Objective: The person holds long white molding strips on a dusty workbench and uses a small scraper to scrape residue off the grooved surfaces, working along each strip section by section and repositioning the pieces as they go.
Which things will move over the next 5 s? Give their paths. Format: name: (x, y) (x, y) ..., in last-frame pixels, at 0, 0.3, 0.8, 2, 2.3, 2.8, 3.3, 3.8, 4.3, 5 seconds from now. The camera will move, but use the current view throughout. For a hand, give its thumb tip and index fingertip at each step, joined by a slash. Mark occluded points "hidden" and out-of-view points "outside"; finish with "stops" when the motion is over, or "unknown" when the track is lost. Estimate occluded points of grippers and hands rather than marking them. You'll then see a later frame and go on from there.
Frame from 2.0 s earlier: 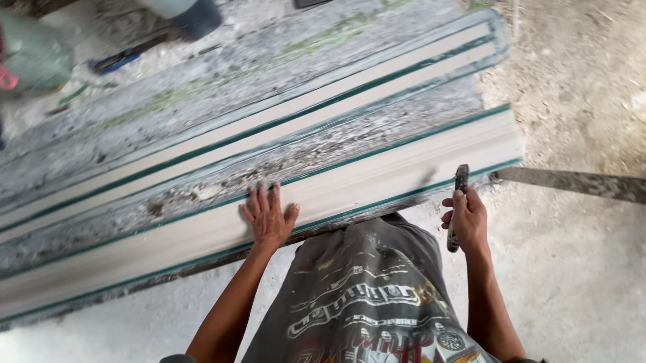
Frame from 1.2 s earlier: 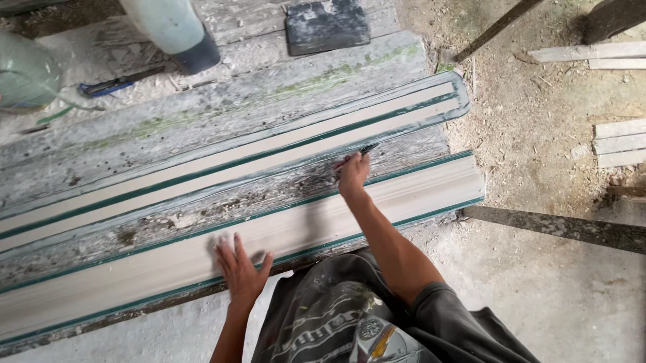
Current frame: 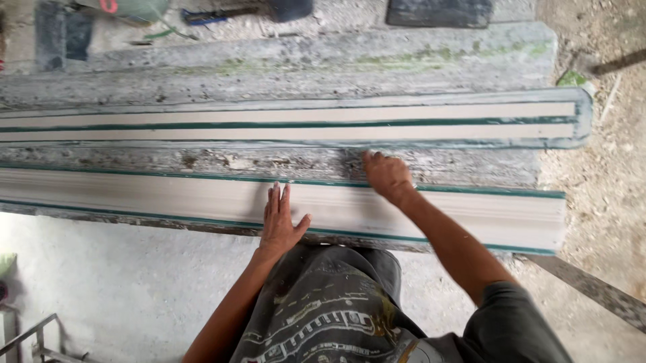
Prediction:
plaster-covered scraper with pale handle: (369, 158) (300, 154) (195, 151) (74, 144) (136, 136) (54, 144) (13, 153) (32, 148) (84, 152) outside
left hand: (309, 217)/(285, 184) (285, 204)/(260, 175) (211, 192)/(186, 170) (90, 162)/(78, 144) (102, 163)/(94, 144) (41, 158)/(33, 140) outside outside (1, 170)/outside outside
right hand: (372, 165)/(373, 156) (306, 162)/(306, 155) (198, 156)/(198, 146) (75, 149)/(84, 143) (135, 147)/(147, 137) (52, 148)/(54, 136) (8, 158)/(16, 155) (32, 157)/(38, 155) (83, 162)/(88, 159) outside

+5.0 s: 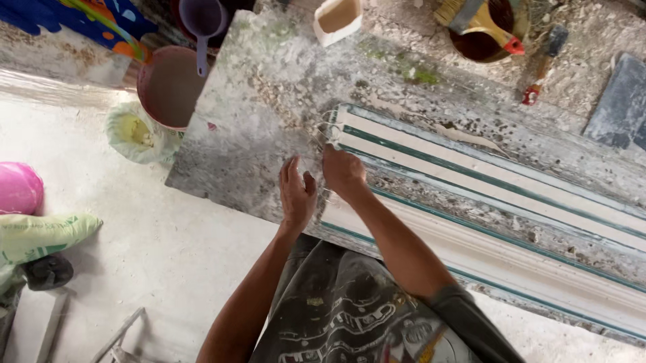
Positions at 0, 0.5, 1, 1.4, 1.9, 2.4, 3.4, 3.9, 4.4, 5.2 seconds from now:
plaster-covered scraper with pale handle: (332, 147) (469, 156) (401, 126) (571, 196) (579, 197) (432, 133) (539, 167) (514, 142) (379, 98) (434, 82)
left hand: (308, 172)/(298, 153) (350, 149)/(334, 118) (353, 152)/(335, 116) (364, 129)/(341, 109) (353, 137)/(330, 123) (353, 134)/(331, 115) (272, 134)/(230, 136) (284, 127)/(237, 136) (288, 127)/(240, 133) (296, 127)/(248, 132)
right hand: (325, 160)/(328, 155) (463, 162)/(463, 158) (396, 132)/(394, 129) (549, 196)/(549, 196) (576, 203)/(550, 194) (444, 145)/(423, 132) (541, 177)/(526, 163) (510, 151)/(497, 138) (383, 107)/(365, 98) (424, 91)/(412, 80)

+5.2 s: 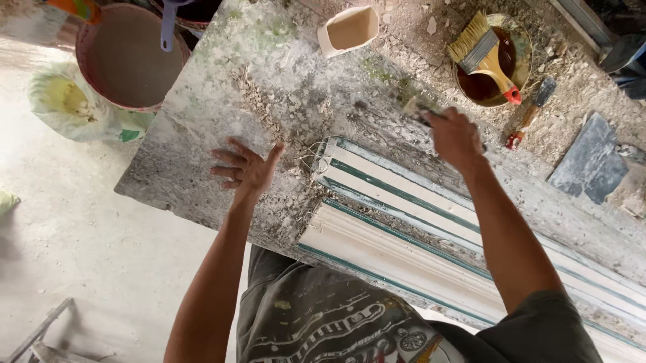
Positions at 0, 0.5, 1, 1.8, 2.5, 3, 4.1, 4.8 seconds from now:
plaster-covered scraper with pale handle: (432, 118) (463, 162) (446, 160) (420, 187) (417, 176) (484, 204) (527, 211) (414, 184)
left hand: (285, 140)/(226, 135) (284, 143)/(228, 136) (283, 144)/(231, 138) (382, 222)/(379, 183) (405, 186)/(413, 166) (472, 206)/(480, 201) (523, 218)/(524, 202) (416, 189)/(412, 180)
right hand: (422, 125)/(411, 111) (453, 163)/(442, 145) (438, 165)/(437, 164) (423, 171)/(442, 164) (439, 250)/(445, 234) (433, 316)/(437, 308) (518, 331)/(516, 320) (483, 328)/(482, 315)

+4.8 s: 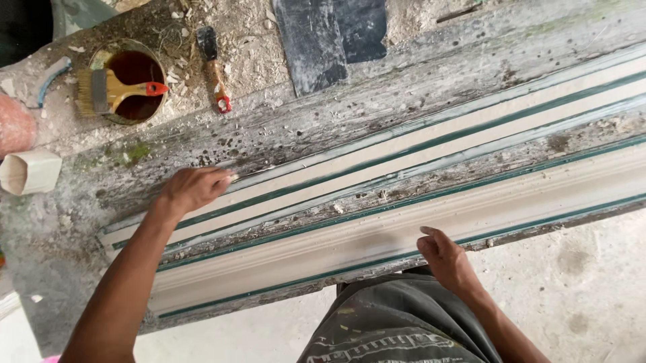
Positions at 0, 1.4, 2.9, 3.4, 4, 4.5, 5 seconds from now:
plaster-covered scraper with pale handle: (230, 177) (561, 59) (602, 63) (468, 96) outside outside (628, 49)
left hand: (228, 182)/(231, 175) (561, 57)/(542, 57) (600, 63)/(576, 73) (458, 112)/(466, 92) (630, 49)/(642, 38) outside (622, 57)/(625, 42)
right hand: (422, 246)/(425, 230) (573, 140)/(580, 121) outside (636, 154)/(634, 135) outside outside outside

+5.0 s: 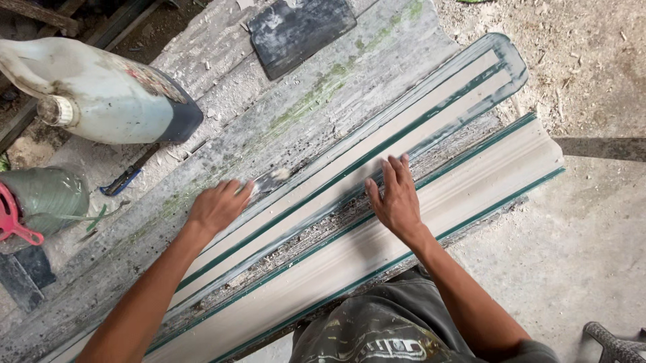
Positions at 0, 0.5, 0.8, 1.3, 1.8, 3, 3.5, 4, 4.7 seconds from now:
plaster-covered scraper with pale handle: (256, 188) (313, 132) (267, 189) (366, 93) (390, 82) (356, 106) (411, 22) (368, 4) (374, 73)
left hand: (248, 199)/(250, 184) (305, 144)/(307, 131) (263, 197)/(263, 189) (367, 94)/(355, 95) (386, 86)/(376, 84) (354, 117)/(355, 98) (414, 16)/(413, 23) (364, 12)/(357, 3) (366, 97)/(365, 76)
right hand: (369, 181)/(385, 158) (376, 169)/(392, 146) (399, 181)/(414, 161) (399, 190)/(416, 169) (410, 209)/(429, 189) (420, 218)/(438, 199) (423, 226)/(443, 209) (427, 236)/(450, 217) (390, 125)/(397, 117)

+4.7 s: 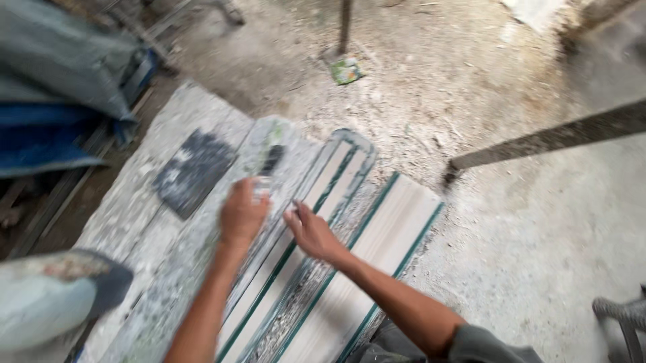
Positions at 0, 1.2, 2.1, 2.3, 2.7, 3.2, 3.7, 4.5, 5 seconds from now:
plaster-covered scraper with pale handle: (264, 179) (381, 126) (411, 135) (404, 155) (306, 274) outside outside outside outside
left hand: (265, 199)/(258, 185) (273, 292)/(240, 280) (268, 305)/(240, 295) (264, 339)/(261, 337) outside outside outside outside outside
right hand: (289, 215)/(298, 203) (379, 116)/(392, 125) (421, 138)/(426, 138) (409, 165)/(406, 150) (317, 281)/(319, 263) outside outside outside outside

